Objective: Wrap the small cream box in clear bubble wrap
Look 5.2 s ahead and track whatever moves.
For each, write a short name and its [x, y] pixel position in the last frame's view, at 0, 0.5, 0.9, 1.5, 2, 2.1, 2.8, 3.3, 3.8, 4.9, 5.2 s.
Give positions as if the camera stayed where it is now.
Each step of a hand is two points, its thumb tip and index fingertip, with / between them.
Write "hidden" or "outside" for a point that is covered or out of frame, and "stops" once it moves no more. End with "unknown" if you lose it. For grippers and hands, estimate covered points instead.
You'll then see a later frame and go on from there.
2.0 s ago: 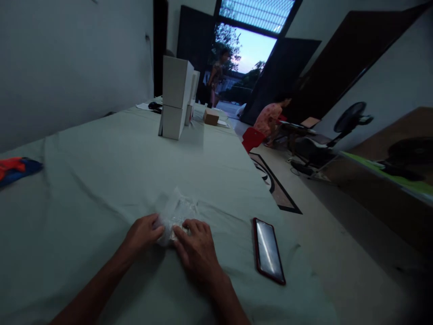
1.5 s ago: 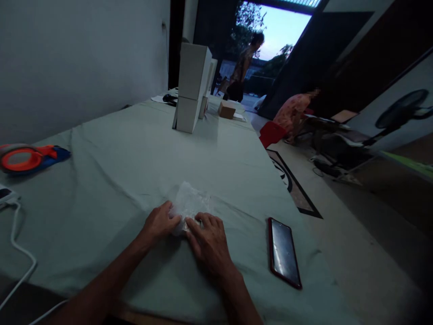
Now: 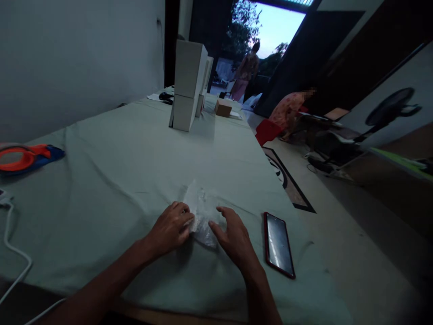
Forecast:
small cream box with red logo: [194, 223] [197, 225] [197, 223] [193, 223] [190, 221] [189, 220] [193, 221] [193, 221] [190, 231] [188, 224] [189, 223]
clear bubble wrap sheet: [202, 217] [202, 215] [197, 211] [194, 208] [193, 206] [193, 205] [194, 210] [196, 208] [191, 230] [190, 219] [189, 219]
left hand: [186, 224]/[194, 222] [184, 227]/[198, 222] [186, 227]/[198, 222] [187, 225]/[195, 204] [184, 224]/[191, 205] [187, 222]/[192, 205] [187, 223]/[195, 209] [189, 227]/[200, 221] [184, 226]/[190, 215] [189, 224]/[188, 201] [189, 219]/[188, 201]
right hand: [213, 221]/[215, 208] [207, 223]/[218, 207] [200, 216]/[209, 200] [199, 217]/[200, 205] [193, 229]/[193, 204] [194, 231]/[191, 203] [201, 206]/[204, 203] [196, 204]/[197, 203] [199, 238]/[191, 222] [194, 219]/[192, 219] [192, 225]/[190, 220]

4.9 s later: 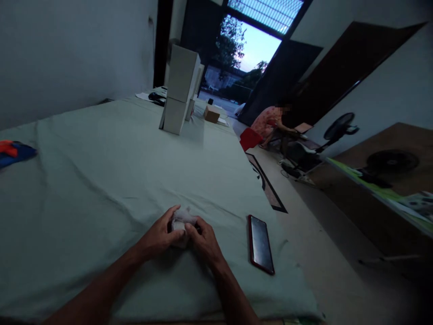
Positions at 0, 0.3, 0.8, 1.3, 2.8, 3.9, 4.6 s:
left hand: [181, 229]/[180, 206] [182, 225]/[179, 205] [180, 225]/[179, 202] [180, 222]/[178, 200] [178, 220]/[178, 200] stops
right hand: [187, 225]/[184, 225] [185, 231]/[182, 225] [186, 215]/[183, 216] [185, 222]/[184, 214] [181, 228]/[178, 221] [187, 213]/[185, 215] [183, 228]/[180, 218]

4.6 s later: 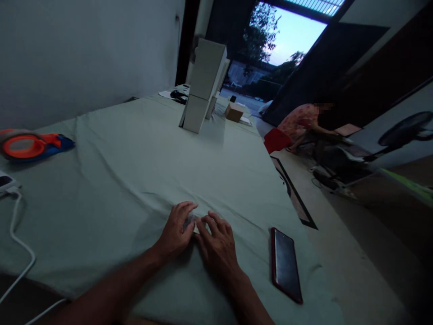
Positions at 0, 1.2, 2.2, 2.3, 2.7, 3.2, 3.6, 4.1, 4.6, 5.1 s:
small cream box with red logo: [197, 226] [200, 231] [201, 231] [202, 231] [203, 229] [200, 228] [200, 232] [202, 241] stops
clear bubble wrap sheet: [195, 223] [197, 226] [199, 227] [201, 227] [201, 226] [199, 225] [199, 227] [203, 228] [202, 226] [205, 235]
left hand: [193, 222]/[199, 207] [193, 225]/[199, 222] [190, 229]/[199, 225] [191, 228]/[199, 226] [193, 227]/[200, 225] [192, 229]/[193, 215] [192, 234]/[194, 218] [194, 232]/[193, 225] [197, 221]/[199, 210] [181, 206]/[191, 204]
right hand: [199, 233]/[197, 222] [200, 236]/[197, 225] [201, 240]/[200, 228] [205, 240]/[208, 227] [217, 234]/[218, 221] [212, 228]/[212, 217] [206, 217]/[205, 211] [218, 205]/[215, 206] [212, 212]/[214, 206] [225, 215]/[221, 224]

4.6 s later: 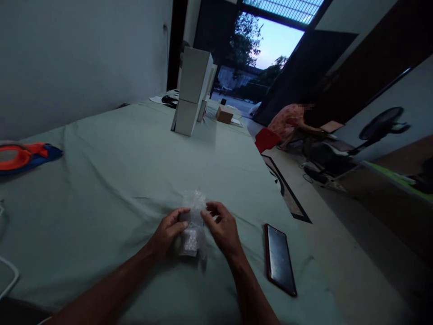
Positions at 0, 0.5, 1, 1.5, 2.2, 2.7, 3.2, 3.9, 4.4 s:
small cream box with red logo: [190, 242] [190, 242] [190, 242] [190, 242] [190, 242] [190, 233] [190, 234] [212, 220] [236, 226]
clear bubble wrap sheet: [194, 227] [197, 235] [198, 230] [195, 229] [194, 220] [197, 223] [191, 237] [185, 236] [187, 232]
left hand: [188, 222]/[191, 211] [172, 208]/[182, 205] [180, 212]/[186, 206] [185, 215]/[181, 211] [172, 209]/[169, 192] [187, 233]/[192, 202] [173, 256]/[178, 227] [191, 272]/[190, 222] [195, 272]/[191, 228]
right hand: [203, 211]/[204, 205] [216, 213]/[213, 223] [211, 213]/[208, 213] [208, 220]/[203, 220] [218, 215]/[218, 209] [208, 221]/[207, 207] [198, 252]/[204, 263] [212, 226]/[213, 211] [229, 223]/[231, 210]

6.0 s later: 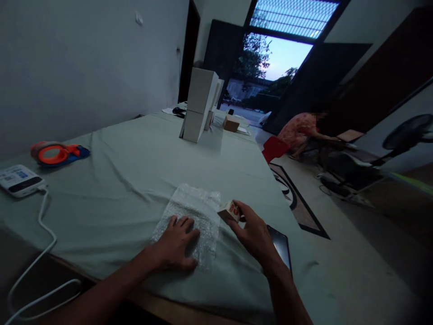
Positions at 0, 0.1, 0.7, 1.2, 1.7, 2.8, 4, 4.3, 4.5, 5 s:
small cream box with red logo: [230, 212] [212, 209] [194, 217] [190, 221] [190, 218] [189, 217] [192, 222] [192, 223] [192, 223] [181, 232]
clear bubble wrap sheet: [189, 224] [189, 224] [189, 224] [189, 224] [189, 224] [189, 224] [188, 220] [189, 214] [191, 221] [181, 222]
left hand: [196, 265]/[200, 234] [195, 268]/[200, 234] [172, 249]/[179, 220] [171, 248]/[177, 219] [172, 247]/[177, 218] [171, 244]/[176, 217] [163, 241]/[169, 244] [167, 230]/[175, 228] [169, 240]/[183, 229] [164, 239]/[168, 239]
right hand: [228, 218]/[229, 201] [213, 214]/[213, 197] [196, 225]/[194, 207] [191, 228]/[194, 212] [190, 228]/[193, 209] [190, 227]/[193, 206] [196, 230]/[198, 211] [196, 231]/[197, 213] [196, 231]/[197, 213] [186, 243]/[186, 224]

